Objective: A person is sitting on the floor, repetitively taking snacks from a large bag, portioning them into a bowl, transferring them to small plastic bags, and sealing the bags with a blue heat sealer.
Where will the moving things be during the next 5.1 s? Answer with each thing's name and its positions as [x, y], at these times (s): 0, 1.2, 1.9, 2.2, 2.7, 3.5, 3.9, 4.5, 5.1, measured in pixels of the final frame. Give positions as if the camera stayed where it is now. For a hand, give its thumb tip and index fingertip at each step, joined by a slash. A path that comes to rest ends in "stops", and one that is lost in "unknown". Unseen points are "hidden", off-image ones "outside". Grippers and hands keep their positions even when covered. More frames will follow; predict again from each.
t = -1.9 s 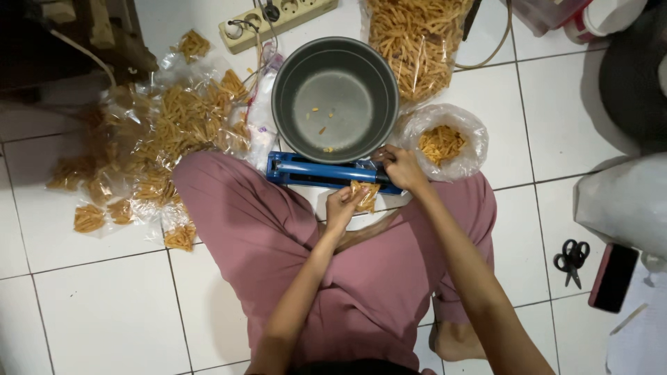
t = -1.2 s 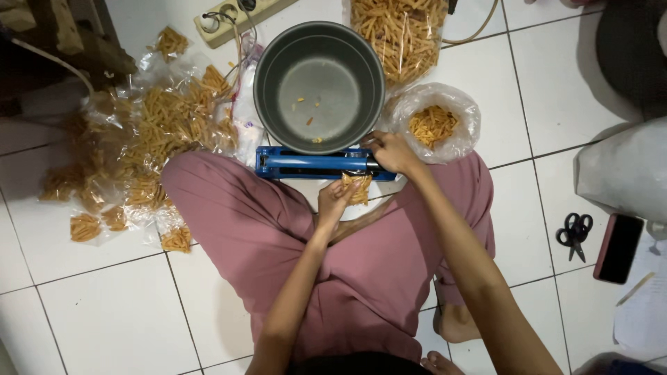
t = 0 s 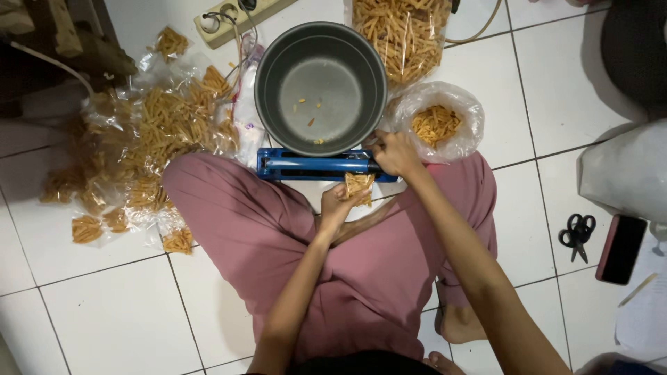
small clear packet of snack sticks: [359, 187] [359, 187] [359, 187] [359, 187] [360, 188] [360, 187] [359, 187] [348, 193] [309, 124]
left hand: [371, 192]/[361, 186] [377, 190]/[368, 190] [359, 194]/[353, 190] [365, 193]/[356, 190] [368, 180]/[358, 177] [367, 188]/[356, 181] [359, 179]/[352, 179] [349, 200]/[340, 190] [315, 133]/[308, 119]
right hand: [375, 149]/[370, 143] [377, 147]/[370, 141] [378, 148]/[372, 143] [378, 148]/[372, 144] [378, 147]/[372, 143] [376, 149]/[370, 145] [377, 148]/[371, 143] [375, 133]/[367, 130] [314, 136]/[304, 103]

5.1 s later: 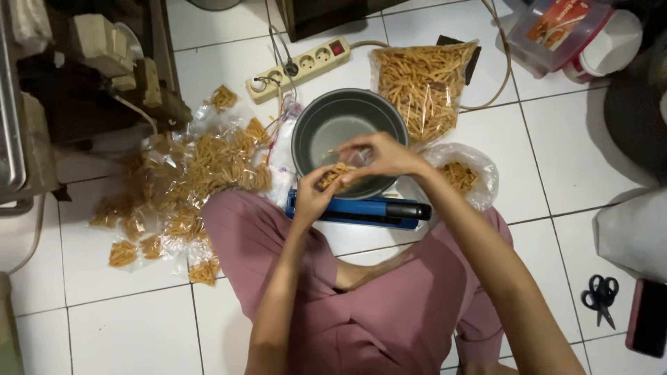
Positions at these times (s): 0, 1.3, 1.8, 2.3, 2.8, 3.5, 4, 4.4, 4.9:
small clear packet of snack sticks: [340, 172] [336, 164] [346, 165] [345, 165] [345, 161] [345, 168] [349, 238] [379, 240] [377, 234]
left hand: [343, 179]/[338, 167] [344, 160]/[340, 154] [335, 153]/[335, 152] [335, 155]/[333, 154] [337, 151]/[337, 151] [339, 159]/[338, 158] [348, 233]/[354, 234] [389, 228]/[382, 225] [390, 237]/[380, 226]
right hand: [345, 182]/[337, 154] [345, 159]/[346, 150] [351, 147]/[352, 144] [350, 157]/[347, 122] [355, 148]/[357, 114] [347, 142]/[349, 135] [392, 169]/[405, 192] [393, 196]/[391, 199] [391, 200]/[388, 201]

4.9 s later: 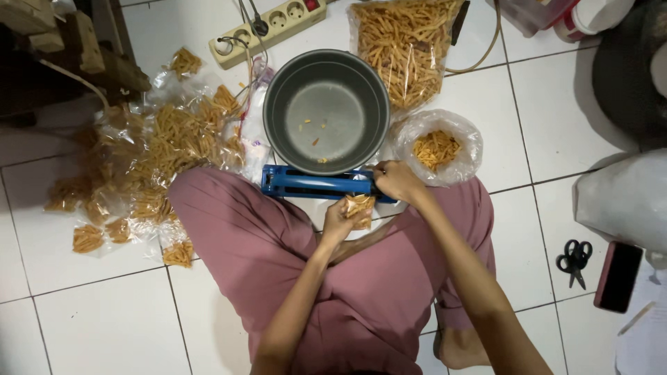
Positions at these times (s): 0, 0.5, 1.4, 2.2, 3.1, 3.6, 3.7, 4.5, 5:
left hand: [373, 212]/[363, 201] [374, 210]/[364, 200] [354, 203]/[348, 199] [353, 192]/[350, 192] [354, 192]/[350, 193] [354, 193]/[349, 194] [354, 192]/[349, 194] [343, 193]/[340, 192] [345, 194]/[340, 193]

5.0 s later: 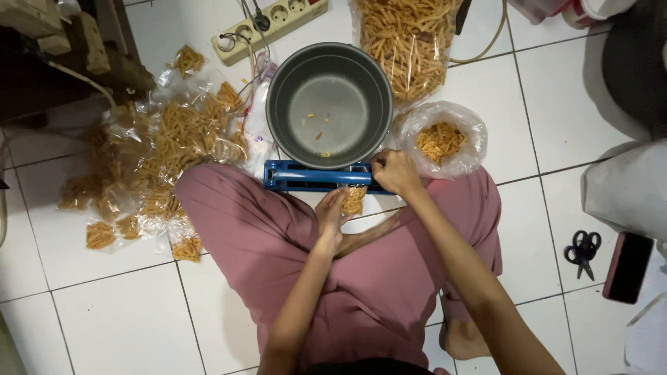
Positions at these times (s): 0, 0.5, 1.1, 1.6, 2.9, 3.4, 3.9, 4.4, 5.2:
small clear packet of snack sticks: [353, 199] [352, 200] [353, 198] [352, 199] [352, 199] [346, 203] [340, 157] [323, 147] [151, 167]
left hand: [350, 189]/[345, 188] [360, 196]/[353, 199] [344, 187]/[340, 187] [343, 189]/[339, 188] [346, 188]/[342, 186] [330, 198]/[332, 194] [324, 150]/[323, 143] [322, 149]/[313, 142] [155, 176]/[139, 161]
right hand: [374, 164]/[370, 164] [375, 163]/[372, 164] [374, 164]/[370, 165] [375, 164]/[372, 165] [379, 164]/[374, 165] [376, 154]/[376, 163] [335, 175]/[341, 147] [327, 159]/[335, 148] [422, 151]/[431, 132]

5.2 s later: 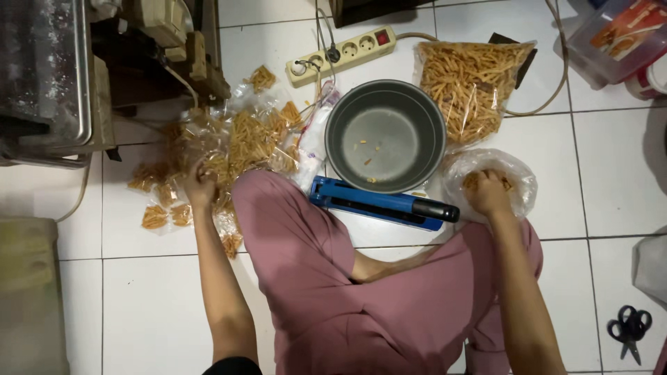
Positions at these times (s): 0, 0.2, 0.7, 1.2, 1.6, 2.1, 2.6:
small empty clear plastic bag: hidden hidden hidden hidden [296, 157] [301, 165] [307, 167]
left hand: [213, 173]/[203, 158] [213, 178]/[200, 157] [313, 165]/[319, 155] [297, 172]/[316, 149] [301, 159]/[302, 151] [294, 150]/[301, 153] [297, 154]/[304, 147]
right hand: [465, 191]/[476, 174] [464, 191]/[481, 176] [466, 186]/[476, 184] stops

